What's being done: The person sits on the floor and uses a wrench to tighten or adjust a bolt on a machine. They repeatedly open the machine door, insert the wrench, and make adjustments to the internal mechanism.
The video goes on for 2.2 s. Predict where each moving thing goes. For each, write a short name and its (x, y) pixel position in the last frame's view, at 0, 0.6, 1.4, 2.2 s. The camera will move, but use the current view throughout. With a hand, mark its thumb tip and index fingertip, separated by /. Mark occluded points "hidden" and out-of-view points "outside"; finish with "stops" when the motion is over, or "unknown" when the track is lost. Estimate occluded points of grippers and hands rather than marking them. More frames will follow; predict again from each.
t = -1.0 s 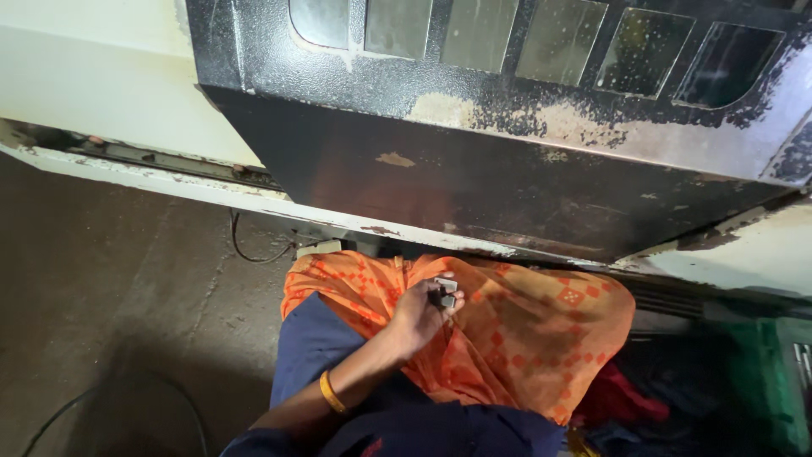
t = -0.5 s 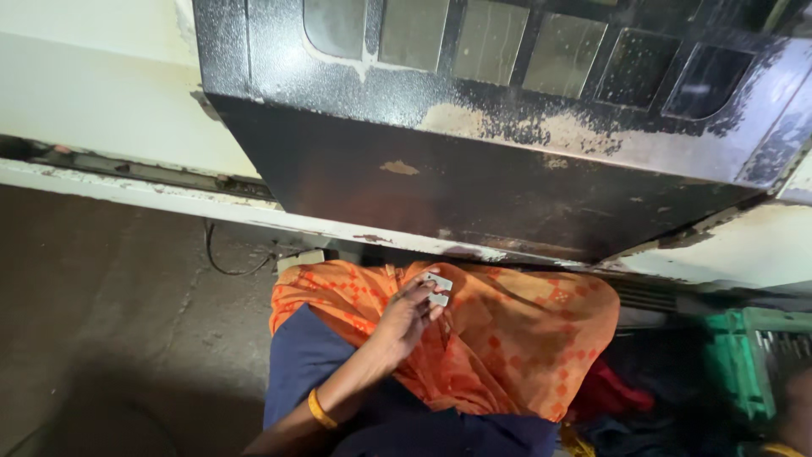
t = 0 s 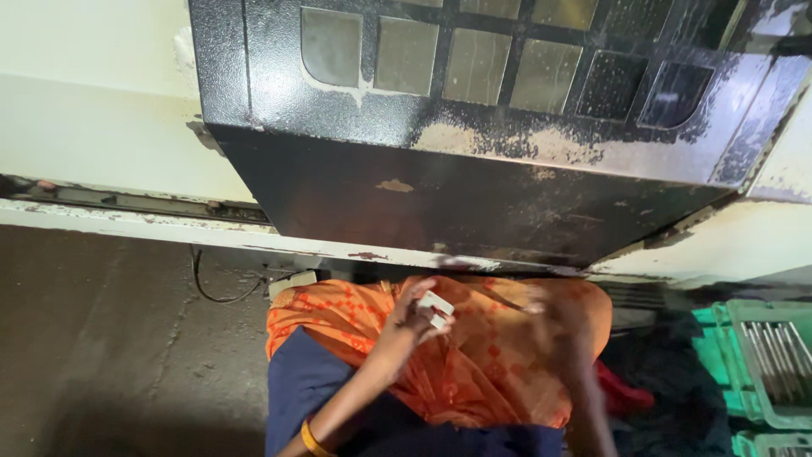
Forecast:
small metal gauge: (435, 310) (443, 341) (418, 321) (417, 308)
shiny steel rod: (514, 305) (463, 343) (799, 320) hidden
left hand: (429, 313)/(429, 282) (442, 357)/(441, 296) (427, 322)/(435, 294) (426, 310)/(435, 294)
right hand: (552, 319)/(542, 291) (468, 349)/(467, 332) (787, 318)/(799, 321) (660, 380)/(683, 367)

